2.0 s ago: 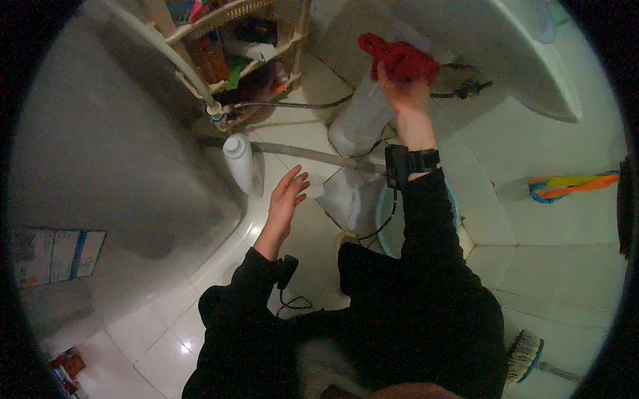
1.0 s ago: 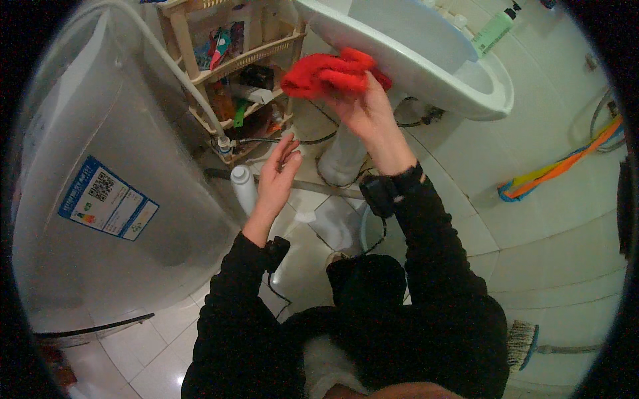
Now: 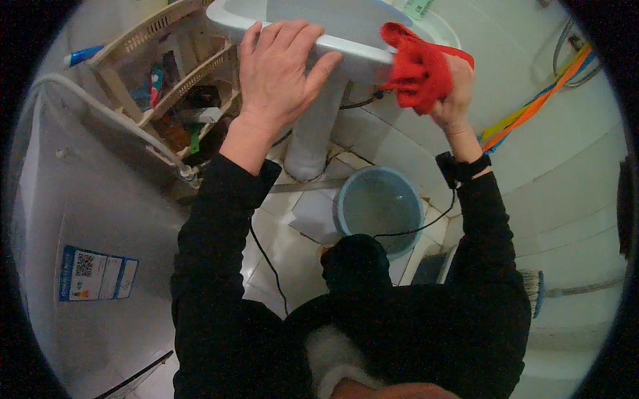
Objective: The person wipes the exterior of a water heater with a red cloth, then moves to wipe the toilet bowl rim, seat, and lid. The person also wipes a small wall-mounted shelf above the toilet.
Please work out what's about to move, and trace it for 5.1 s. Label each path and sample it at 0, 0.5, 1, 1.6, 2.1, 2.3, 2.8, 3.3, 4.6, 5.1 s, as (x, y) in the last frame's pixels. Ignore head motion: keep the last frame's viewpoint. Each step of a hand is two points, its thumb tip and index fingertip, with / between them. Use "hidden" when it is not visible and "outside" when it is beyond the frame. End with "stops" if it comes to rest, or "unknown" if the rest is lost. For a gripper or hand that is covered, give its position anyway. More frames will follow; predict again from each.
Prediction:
red cloth: (417, 70) (415, 74) (447, 93) (430, 65) (373, 43) (345, 24) (257, 32) (134, 2) hidden hidden
left hand: (330, 53)/(321, 30) (349, 63)/(334, 30) (388, 80)/(373, 35) (383, 54)/(375, 25) (404, 75)/(380, 102) (329, 17)/(320, 40) (226, 18)/(237, 29) outside/(99, 34) unknown
right hand: (418, 81)/(427, 53) (424, 88)/(426, 48) (443, 111)/(454, 69) (437, 89)/(434, 57) (387, 81)/(364, 26) (366, 59)/(341, 16) (399, 69)/(388, 56) (392, 70)/(386, 60) (76, 167)/(84, 155) (94, 309)/(101, 302)

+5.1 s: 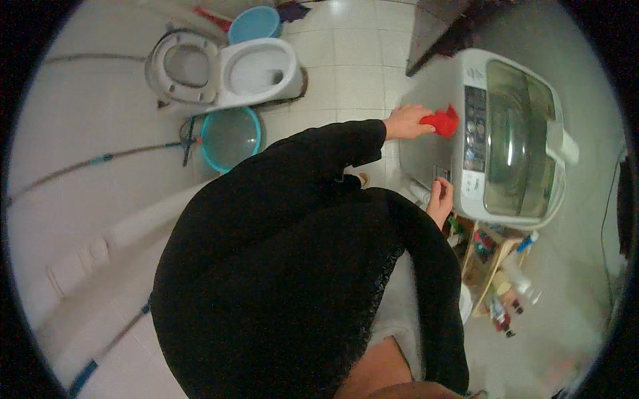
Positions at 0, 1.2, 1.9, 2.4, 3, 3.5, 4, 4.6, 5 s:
red cloth: (442, 122) (313, 62) (281, 27) (234, 53) (282, 46) (251, 48) (292, 49) (291, 87) (304, 43)
left hand: (432, 131)/(432, 117) (193, 64)/(187, 60) (243, 101)/(236, 102) (251, 102)/(238, 98) (253, 104)/(238, 98) (253, 104)/(237, 98) (252, 104)/(238, 97) (251, 95)/(240, 88) (251, 92)/(240, 85)
right hand: (434, 180)/(436, 175) (317, 45)/(324, 48) (284, 28)/(278, 23) (245, 51)/(234, 56) (295, 44)/(283, 45) (261, 46)/(250, 44) (300, 53)/(291, 48) (298, 93)/(290, 88) (304, 49)/(301, 43)

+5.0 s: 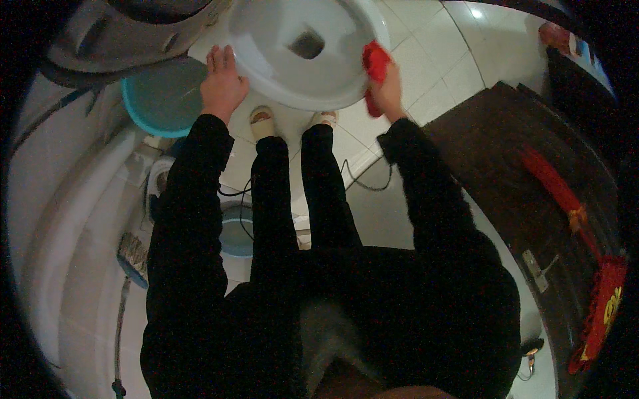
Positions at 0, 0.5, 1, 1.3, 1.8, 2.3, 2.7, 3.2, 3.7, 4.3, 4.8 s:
red cloth: (375, 68) (377, 60) (386, 59) outside (250, 10) (245, 14) (229, 43) (290, 95) (335, 105) (413, 124) (462, 54)
grey toilet seat: (145, 22) (145, 22) (145, 22) (145, 22) (145, 22) (145, 22) (145, 22) (145, 22) (145, 22) outside (300, 33)
left hand: (237, 74)/(228, 46) (235, 78)/(227, 50) (235, 78)/(227, 50) (233, 77)/(225, 49) (238, 77)/(229, 48) (238, 74)/(230, 48) (228, 114)/(230, 102) (216, 121)/(213, 107) (92, 81)/(55, 82) (225, 71)/(197, 41) (325, 130)/(326, 100)
right hand: (367, 73)/(373, 61) (375, 67)/(377, 53) (380, 58)/(382, 50) outside (245, 30)/(235, 18) (246, 38)/(237, 16) (233, 70)/(214, 58) (294, 116)/(278, 109) (329, 124)/(321, 115) (415, 120)/(414, 106) (460, 70)/(475, 46)

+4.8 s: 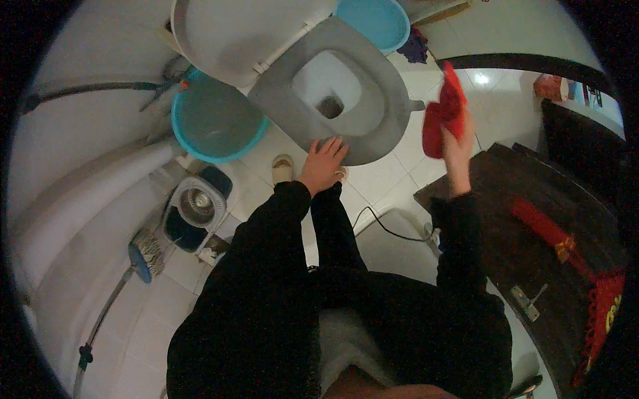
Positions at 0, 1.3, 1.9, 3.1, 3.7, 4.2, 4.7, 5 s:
red cloth: (445, 112) (424, 122) (276, 81) (303, 137) (382, 99) outside outside outside
white toilet lid: (245, 30) (245, 30) (245, 30) (245, 30) (245, 30) (245, 30) (233, 15) (233, 3)
left hand: (342, 173)/(346, 149) (300, 131)/(293, 96) (288, 129)/(280, 107) (273, 124)/(280, 103) (268, 130)/(273, 108) (227, 99)/(226, 85) outside outside
right hand: (444, 124)/(455, 104) (422, 117)/(423, 116) (288, 104)/(278, 88) (318, 157)/(308, 143) (374, 123)/(384, 105) (220, 24)/outside outside outside

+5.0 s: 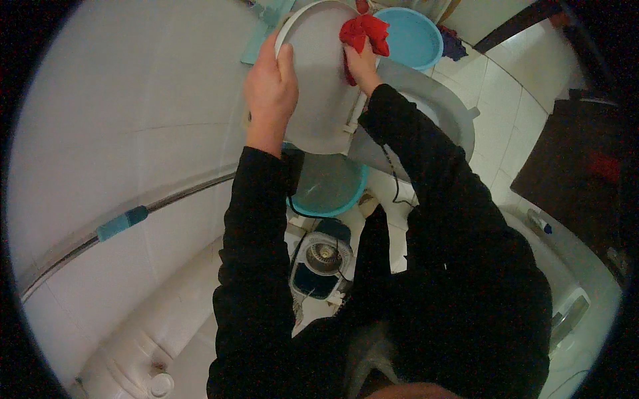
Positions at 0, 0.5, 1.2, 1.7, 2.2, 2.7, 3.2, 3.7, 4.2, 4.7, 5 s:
red cloth: (364, 37) (355, 59) (343, 126) (370, 70) (352, 139) (333, 53) (492, 156) (492, 108) (412, 113) (411, 84) (359, 77)
white toilet lid: (321, 80) (316, 83) (326, 86) (325, 94) (327, 84) (315, 87) (396, 106) (412, 123) stops
left hand: (286, 47)/(279, 30) (288, 45)/(277, 29) (280, 44)/(277, 45) (282, 36)/(279, 31) (280, 37)/(281, 31) (275, 45)/(275, 45) (441, 129)/(422, 84) (458, 185)/(462, 159) (391, 159)/(381, 129) (401, 160)/(387, 126) (403, 160)/(388, 126)
right hand: (339, 44)/(349, 27) (349, 47)/(346, 46) (341, 142)/(341, 132) (361, 66)/(366, 53) (353, 135)/(348, 120) (332, 76)/(331, 50) (498, 155)/(502, 131) (490, 134)/(494, 110) (417, 144)/(422, 127) (397, 109)/(409, 80) (362, 91)/(357, 74)

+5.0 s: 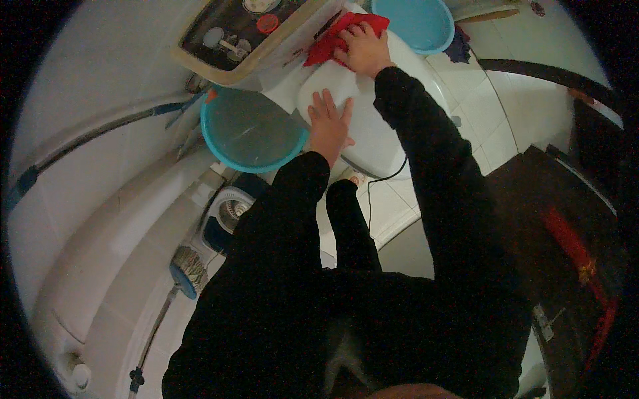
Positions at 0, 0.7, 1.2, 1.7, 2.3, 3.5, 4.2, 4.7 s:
red cloth: (342, 35) (357, 41) (442, 131) (391, 90) (383, 72) (282, 98) (248, 118) (279, 93)
left hand: (351, 141)/(349, 99) (350, 140)/(348, 99) (349, 139)/(344, 98) (344, 137)/(341, 100) (401, 113)/(414, 82) (280, 114)/(272, 93) (261, 125)/(263, 105) (279, 107)/(282, 82)
right hand: (337, 51)/(341, 30) (351, 56)/(356, 32) (434, 141)/(449, 135) (440, 121)/(435, 116) (407, 121)/(426, 107) (412, 117)/(431, 103) unknown

